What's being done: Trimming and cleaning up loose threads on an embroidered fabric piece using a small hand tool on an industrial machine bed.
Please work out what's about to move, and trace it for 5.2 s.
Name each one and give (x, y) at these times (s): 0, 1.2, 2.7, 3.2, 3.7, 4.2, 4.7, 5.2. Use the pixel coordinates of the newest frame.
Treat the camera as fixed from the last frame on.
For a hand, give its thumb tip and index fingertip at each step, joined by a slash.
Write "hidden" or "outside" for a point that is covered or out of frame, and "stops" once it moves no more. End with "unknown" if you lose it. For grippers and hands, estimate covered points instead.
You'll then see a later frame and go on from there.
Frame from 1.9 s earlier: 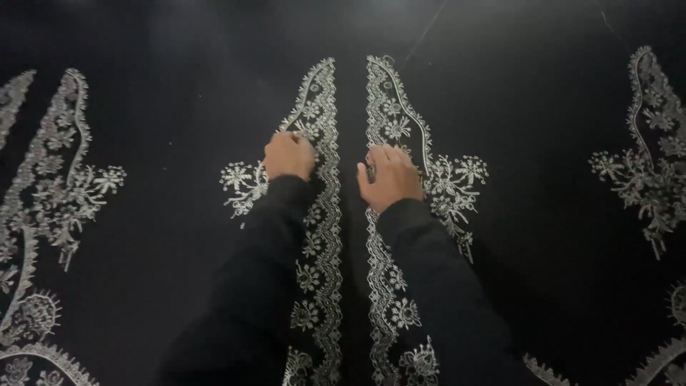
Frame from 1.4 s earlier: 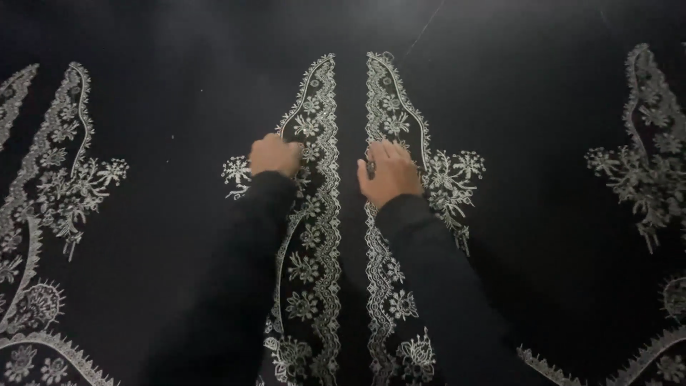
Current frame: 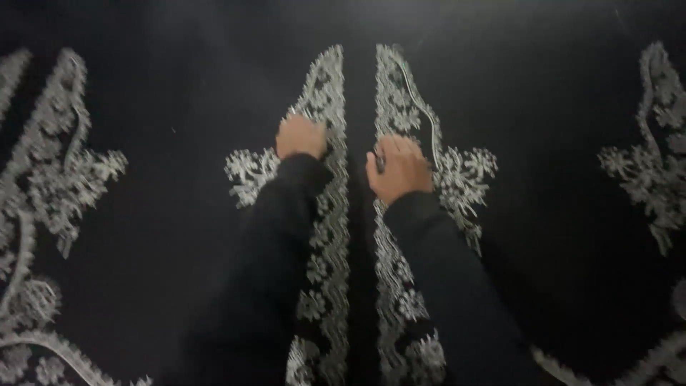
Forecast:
small dark thread-trimming tool: (381, 163) (387, 159) (343, 202) (330, 208) (317, 215) (304, 221) (268, 207) (275, 200)
left hand: (315, 128)/(314, 136) (373, 176)/(386, 140) (338, 239)/(348, 217) (343, 208)/(364, 184) (336, 208)/(339, 209) (301, 254)/(311, 236) (260, 210)/(262, 207) (262, 203)/(266, 205)
right hand: (370, 156)/(382, 159) (387, 171)/(396, 124) (379, 188)/(381, 151) (379, 186)/(381, 152) (376, 188)/(380, 153) (376, 188)/(381, 155) (375, 182)/(381, 154) (300, 207)/(296, 205)

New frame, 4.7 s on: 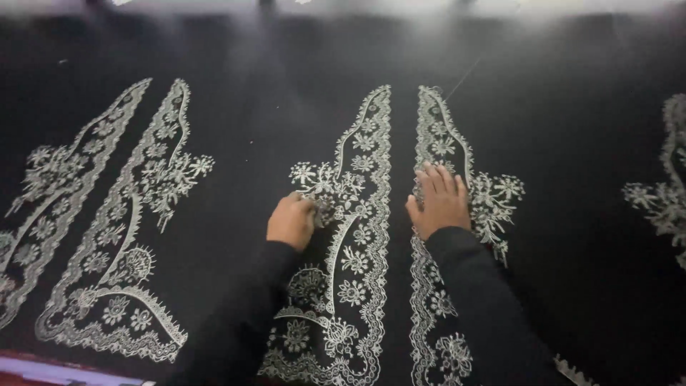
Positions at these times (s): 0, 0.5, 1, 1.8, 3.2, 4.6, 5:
small dark thread-trimming tool: (317, 211) (325, 205) (324, 205) (319, 205) (319, 208) (326, 184) (333, 202)
left hand: (311, 213)/(312, 211) (314, 206)/(317, 209) (311, 208)/(314, 209) (313, 207)/(313, 208) (311, 214)/(313, 210) (329, 178)/(335, 170) (340, 211)/(344, 200)
right hand: (413, 197)/(419, 173) (345, 213)/(341, 212) (346, 216)/(341, 211) (342, 216)/(341, 217) (341, 216)/(348, 214) (329, 186)/(334, 186) (331, 203)/(341, 185)

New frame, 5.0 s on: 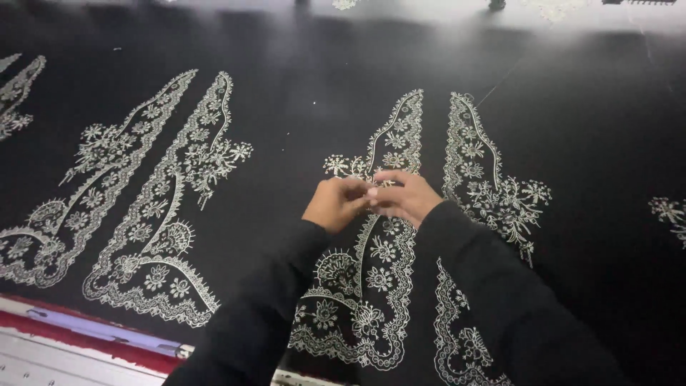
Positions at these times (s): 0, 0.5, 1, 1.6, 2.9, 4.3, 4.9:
small dark thread-trimming tool: (367, 192) (391, 205) (399, 207) (393, 206) (410, 210) (404, 208) (387, 206)
left hand: (373, 200)/(377, 190) (380, 209)/(376, 213) (388, 214)/(386, 216) (370, 213)/(380, 190) (357, 234)/(374, 196) (355, 219)/(372, 201) (348, 214)/(369, 200)
right hand: (366, 192)/(374, 178) (403, 209)/(399, 206) (402, 211)/(399, 207) (400, 211)/(396, 209) (409, 219)/(407, 213) (398, 219)/(404, 212) (391, 212)/(394, 219)

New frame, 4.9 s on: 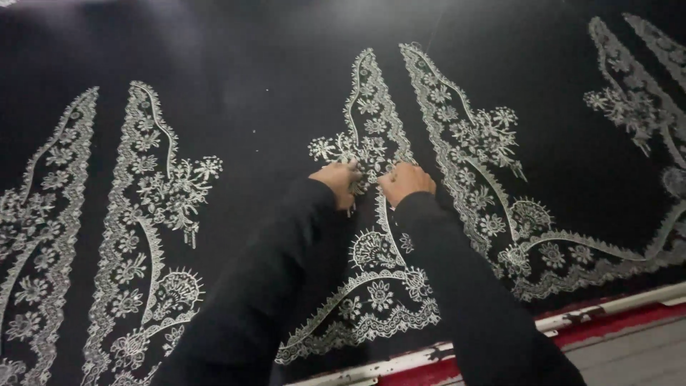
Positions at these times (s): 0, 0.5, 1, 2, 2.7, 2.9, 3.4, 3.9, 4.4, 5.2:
small dark thread-trimming tool: (386, 175) (401, 179) (388, 174) (401, 191) (401, 190) (400, 185) (400, 186) (410, 185) (400, 181) (395, 177)
left hand: (349, 196)/(361, 176) (352, 194)/(358, 182) (355, 190)/(359, 183) (354, 195)/(357, 187) (356, 204)/(357, 188) (358, 205)/(358, 192) (356, 206)/(361, 188) (356, 220)/(359, 185) (353, 222)/(360, 184) (353, 226)/(359, 186)
right hand: (394, 179)/(395, 185) (405, 183)/(401, 175) (396, 177)/(398, 182) (404, 191)/(398, 199) (398, 197)/(400, 184) (401, 188)/(400, 189) (401, 183)/(404, 185) (410, 184)/(409, 181) (407, 176)/(409, 178) (404, 184)/(394, 177)

